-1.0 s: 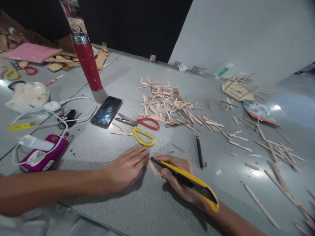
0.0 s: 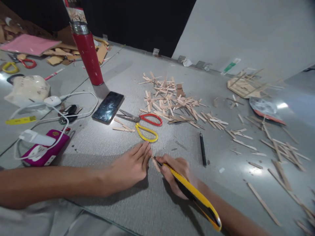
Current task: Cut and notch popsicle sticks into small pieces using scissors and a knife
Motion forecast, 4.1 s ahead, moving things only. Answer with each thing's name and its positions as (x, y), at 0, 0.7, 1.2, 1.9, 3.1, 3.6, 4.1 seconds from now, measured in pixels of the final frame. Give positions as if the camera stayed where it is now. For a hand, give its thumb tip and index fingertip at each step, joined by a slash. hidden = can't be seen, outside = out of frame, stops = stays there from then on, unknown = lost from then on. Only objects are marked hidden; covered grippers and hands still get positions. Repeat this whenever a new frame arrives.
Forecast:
yellow utility knife: (190, 190) (192, 183) (190, 182) (194, 186) (188, 187) (194, 181) (189, 178)
right hand: (162, 166)/(160, 173) (162, 163)/(156, 163) (159, 159)/(159, 168) (162, 162)/(163, 171) (159, 161)/(159, 168) (162, 160)/(161, 165) (160, 159)/(158, 164)

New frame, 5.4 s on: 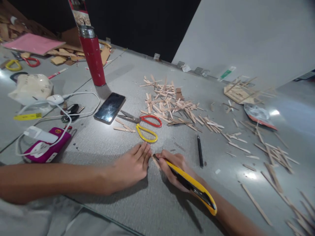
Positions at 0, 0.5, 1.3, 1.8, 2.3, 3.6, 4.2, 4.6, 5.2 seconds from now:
yellow utility knife: (187, 180) (193, 180) (188, 178) (191, 182) (192, 174) (194, 182) (194, 180) (192, 180) (192, 181)
notched popsicle stick: (156, 162) (156, 163) (156, 162) (156, 163) (156, 162) (156, 162) (151, 147) (147, 148) (146, 143)
left hand: (143, 163)/(150, 152) (144, 163)/(150, 153) (144, 164)/(151, 153) (144, 163)/(150, 152) (144, 165)/(151, 154) (145, 163)/(151, 152) (141, 153)/(147, 153) (139, 147)/(139, 150) (136, 143)/(138, 148)
right hand: (159, 160)/(161, 168) (162, 161)/(165, 170) (159, 159)/(158, 165) (160, 162)/(165, 171) (162, 158)/(160, 163) (162, 161)/(162, 169) (168, 158)/(164, 154) stops

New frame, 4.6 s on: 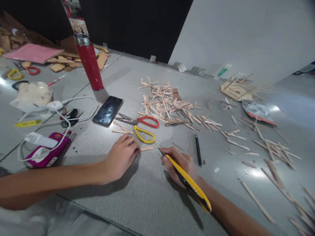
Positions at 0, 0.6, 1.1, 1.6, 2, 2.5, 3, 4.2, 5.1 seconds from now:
yellow utility knife: (187, 178) (186, 180) (184, 180) (184, 179) (178, 174) (180, 150) (187, 146) stops
notched popsicle stick: (146, 149) (144, 144) (158, 155) (155, 154) (151, 154) (148, 160) (148, 162) (148, 161) (148, 160)
thin craft knife with brass tip: (176, 123) (176, 123) (176, 123) (176, 123) (176, 123) (176, 123) (177, 122) (181, 171) (168, 167)
left hand: (138, 149)/(138, 151) (134, 145)/(136, 149) (145, 150)/(144, 160) (144, 147)/(139, 159) (144, 149)/(137, 159) (142, 156)/(139, 162) (144, 159)/(140, 165) (140, 156)/(135, 165) (141, 156)/(137, 163)
right hand: (164, 157)/(161, 154) (164, 157)/(160, 155) (163, 157)/(160, 153) (165, 156)/(159, 154) (165, 153)/(161, 149) (190, 143)/(180, 130) (188, 125)/(177, 123) (173, 161)/(166, 154) (162, 166)/(155, 159)

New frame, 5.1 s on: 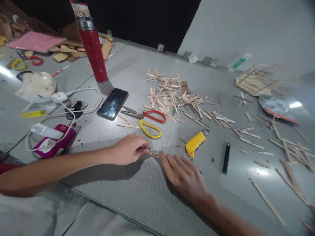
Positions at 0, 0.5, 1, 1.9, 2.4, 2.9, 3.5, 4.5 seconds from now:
notched popsicle stick: (154, 155) (153, 155) (150, 153) (153, 150) (155, 148) (155, 148) (154, 150) (158, 148)
thin craft knife with brass tip: (176, 163) (176, 161) (176, 167) (168, 150) (172, 165) (172, 165) (173, 157) (172, 162)
right hand: (169, 162)/(161, 154) (168, 160)/(160, 154) (167, 163)/(159, 157) (174, 151)/(167, 149) (170, 157)/(166, 160) (170, 156)/(168, 160) (169, 153)/(165, 152) (160, 155)/(171, 167)

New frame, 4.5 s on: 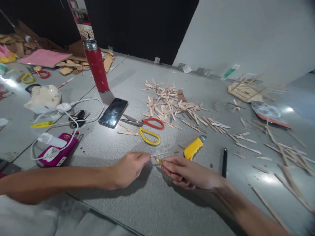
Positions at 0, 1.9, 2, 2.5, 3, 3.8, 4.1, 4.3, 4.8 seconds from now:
thin craft knife with brass tip: (169, 168) (167, 164) (165, 168) (171, 174) (174, 167) (170, 172) (172, 168) (170, 169) (162, 171)
left hand: (144, 161)/(146, 168) (145, 159)/(146, 166) (146, 158)/(146, 165) (149, 154)/(148, 164) stops
right hand: (159, 162)/(171, 174) (157, 158)/(166, 167) (155, 156)/(162, 168) (156, 155)/(156, 166) (156, 156)/(163, 166) (154, 154)/(160, 168) (156, 155)/(164, 168) (155, 155)/(164, 169) (153, 155)/(156, 170)

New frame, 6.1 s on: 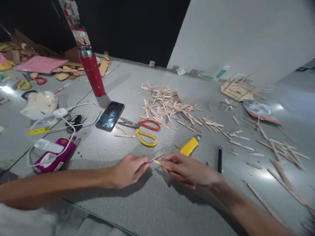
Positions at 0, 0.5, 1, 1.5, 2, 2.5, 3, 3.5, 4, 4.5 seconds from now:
notched popsicle stick: (156, 158) (153, 152) (150, 152) (150, 151) (155, 155) (150, 150) (157, 158) (151, 149) (154, 152) (152, 151)
thin craft knife with brass tip: (170, 168) (165, 169) (162, 169) (163, 169) (171, 166) (161, 168) (172, 167) (158, 169) (169, 165) (168, 164)
left hand: (147, 163)/(144, 171) (145, 160)/(143, 168) (144, 157)/(142, 165) (145, 157)/(143, 165) (148, 161)/(146, 168) (144, 156)/(142, 164) (148, 164)/(147, 171) (145, 157)/(143, 164) stops
right hand: (156, 162)/(166, 175) (153, 159)/(161, 173) (151, 156)/(157, 170) (151, 155)/(160, 168) (159, 159)/(170, 168) (150, 155)/(158, 170) (161, 161)/(172, 171) (149, 156)/(156, 171) (153, 159)/(166, 169) (154, 157)/(165, 167)

